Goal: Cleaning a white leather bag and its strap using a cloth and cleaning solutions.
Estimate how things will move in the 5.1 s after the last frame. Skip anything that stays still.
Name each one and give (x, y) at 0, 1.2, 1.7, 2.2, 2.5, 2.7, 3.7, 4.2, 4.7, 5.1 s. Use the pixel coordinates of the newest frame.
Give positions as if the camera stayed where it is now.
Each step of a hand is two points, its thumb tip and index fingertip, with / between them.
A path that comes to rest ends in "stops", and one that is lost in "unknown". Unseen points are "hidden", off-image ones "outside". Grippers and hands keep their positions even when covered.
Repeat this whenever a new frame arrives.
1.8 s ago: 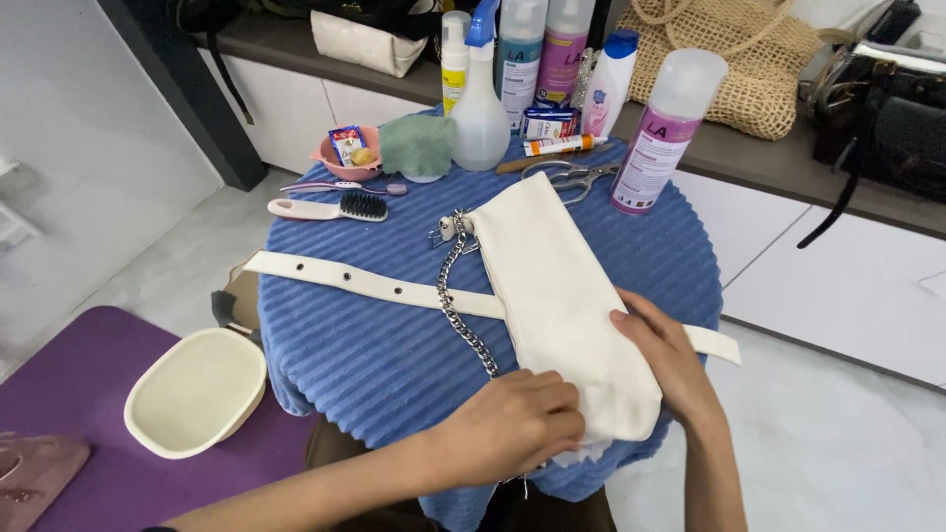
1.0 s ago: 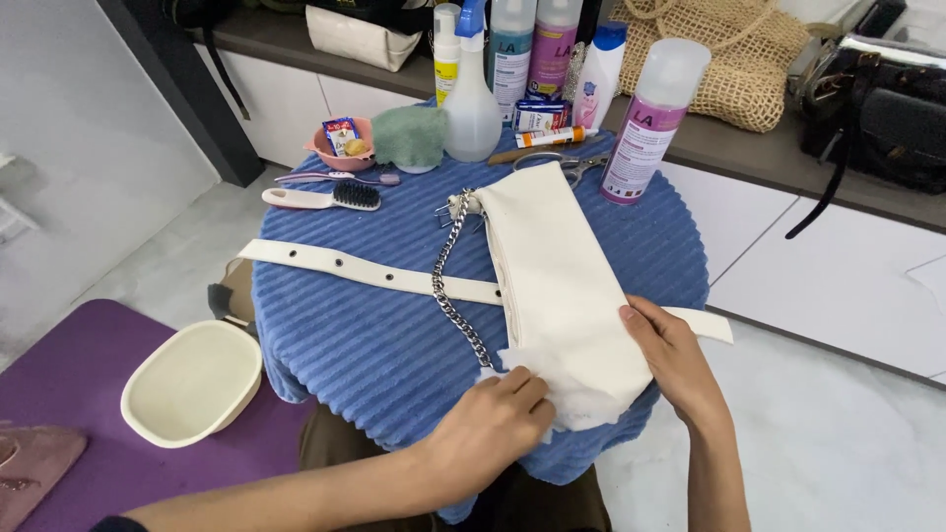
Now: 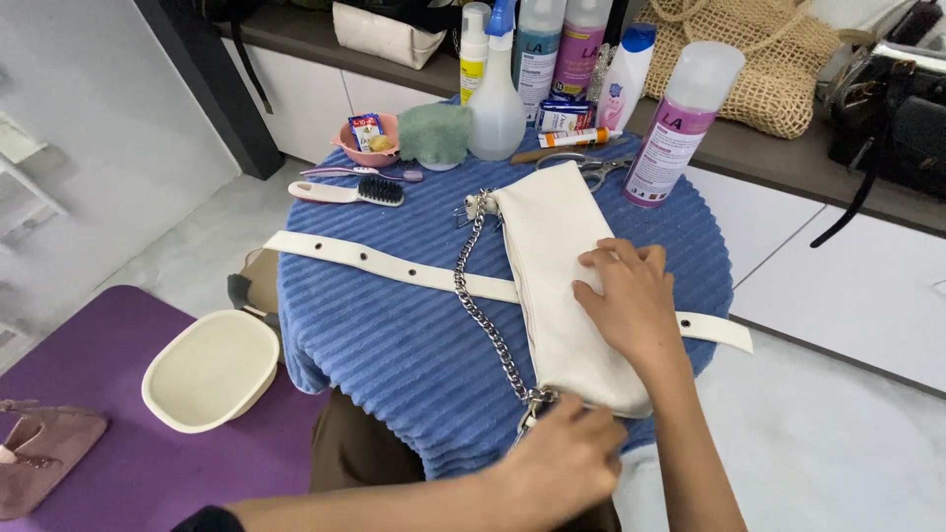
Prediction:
white leather bag with silver chain: (568, 290) (576, 281) (579, 273) (580, 268) (577, 269) (561, 263) (553, 277) (553, 278) (552, 273) (584, 275)
white cleaning wipe: hidden (552, 323) (605, 387) (609, 383) (534, 313) (494, 293) (495, 324) (481, 340) (474, 351) (398, 299)
left hand: (601, 463)/(599, 458) (542, 364)/(541, 335) (549, 429)/(576, 409) (575, 414)/(577, 389) (551, 371)/(538, 299) (507, 320)/(501, 299) (490, 329)/(497, 305) (478, 364)/(477, 331) (484, 396)/(497, 391) (362, 297)/(381, 276)
right hand: (583, 288)/(589, 267) (574, 414)/(590, 382) (616, 412)/(621, 350) (618, 419)/(632, 355) (593, 386)/(576, 334) (546, 353)/(555, 307) (518, 348)/(505, 339) (503, 358)/(498, 347) (519, 325)/(500, 334) (570, 407)/(562, 401)

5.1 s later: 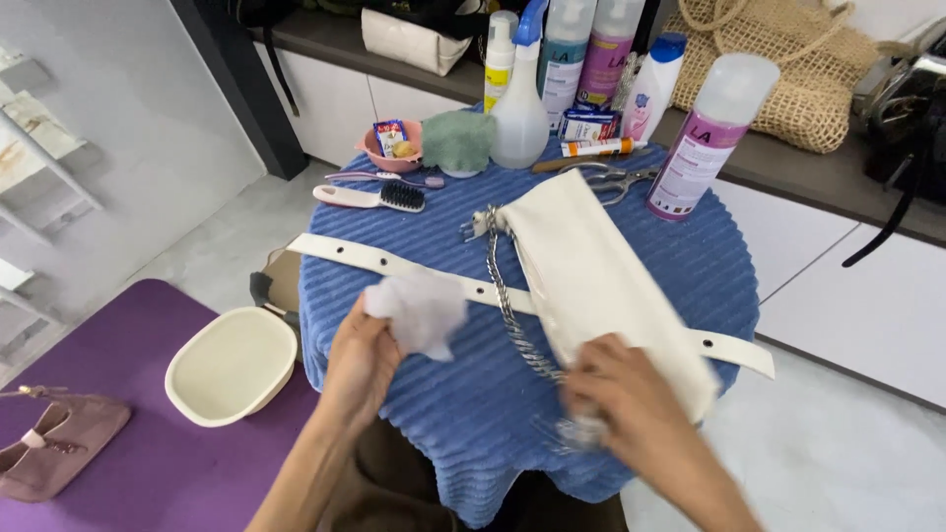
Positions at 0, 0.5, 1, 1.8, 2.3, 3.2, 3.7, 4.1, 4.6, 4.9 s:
white leather bag with silver chain: (606, 293) (679, 258) (678, 263) (668, 265) (664, 279) (660, 281) (660, 292) (659, 290) (651, 297) (646, 307)
white cleaning wipe: (418, 309) (419, 276) (455, 234) (557, 281) (564, 266) (518, 283) (441, 296) (420, 295) (437, 260) (534, 264)
left hand: (383, 305)/(403, 285) (384, 275)/(404, 250) (434, 224)/(445, 214) (555, 263)/(550, 277) (556, 313)/(583, 271) (497, 285)/(514, 268) (433, 318)/(443, 288) (407, 310)/(421, 284) (451, 302)/(448, 264) (537, 304)/(555, 296)
right hand: (588, 426)/(580, 420) (805, 364)/(761, 343) (588, 241)/(589, 241) (530, 299)/(576, 274) (614, 299)/(585, 298) (533, 325)/(532, 304) (493, 330)/(486, 304) (528, 348)/(517, 357) (498, 275)/(505, 287) (540, 240)/(533, 258)

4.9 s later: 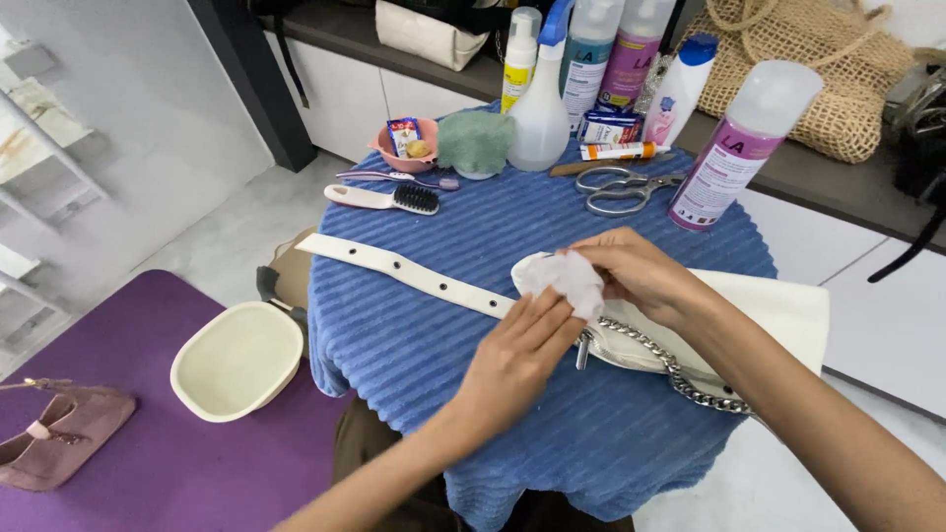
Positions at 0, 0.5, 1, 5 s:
white leather bag with silver chain: (683, 328) (694, 311) (706, 300) (657, 302)
white cleaning wipe: (566, 282) (533, 263) (597, 269) (511, 207)
left hand: (570, 326)/(588, 317) (531, 286)/(552, 261) (607, 347)/(642, 302) (514, 236)/(515, 199)
right hand: (568, 253)/(560, 271) (695, 262)/(688, 280) (742, 288)/(760, 301) unknown

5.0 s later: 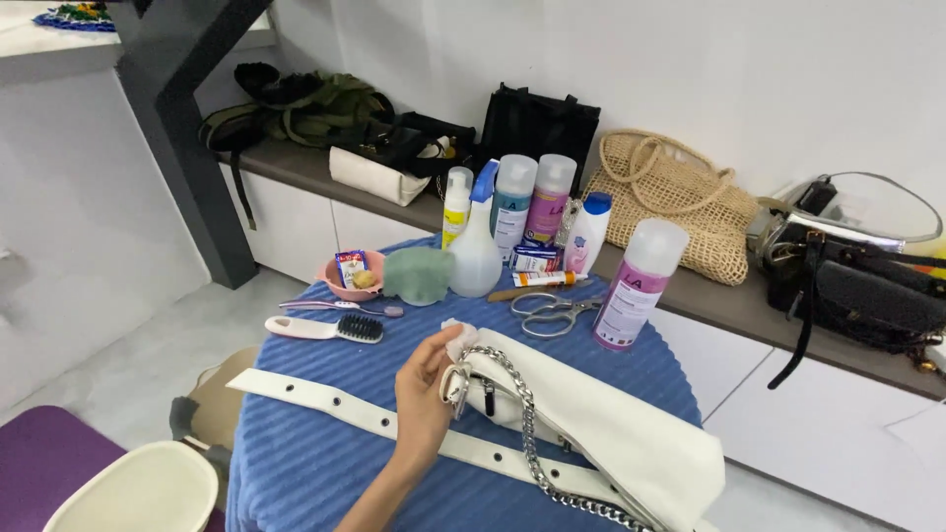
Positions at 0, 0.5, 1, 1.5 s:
white leather bag with silver chain: (591, 429) (595, 439) (572, 360) (577, 349)
white cleaning wipe: (460, 340) (454, 341) (498, 290) (568, 306)
left hand: (462, 366)/(463, 332) (457, 369)/(469, 344) (520, 353)/(538, 334) (560, 382)/(583, 355)

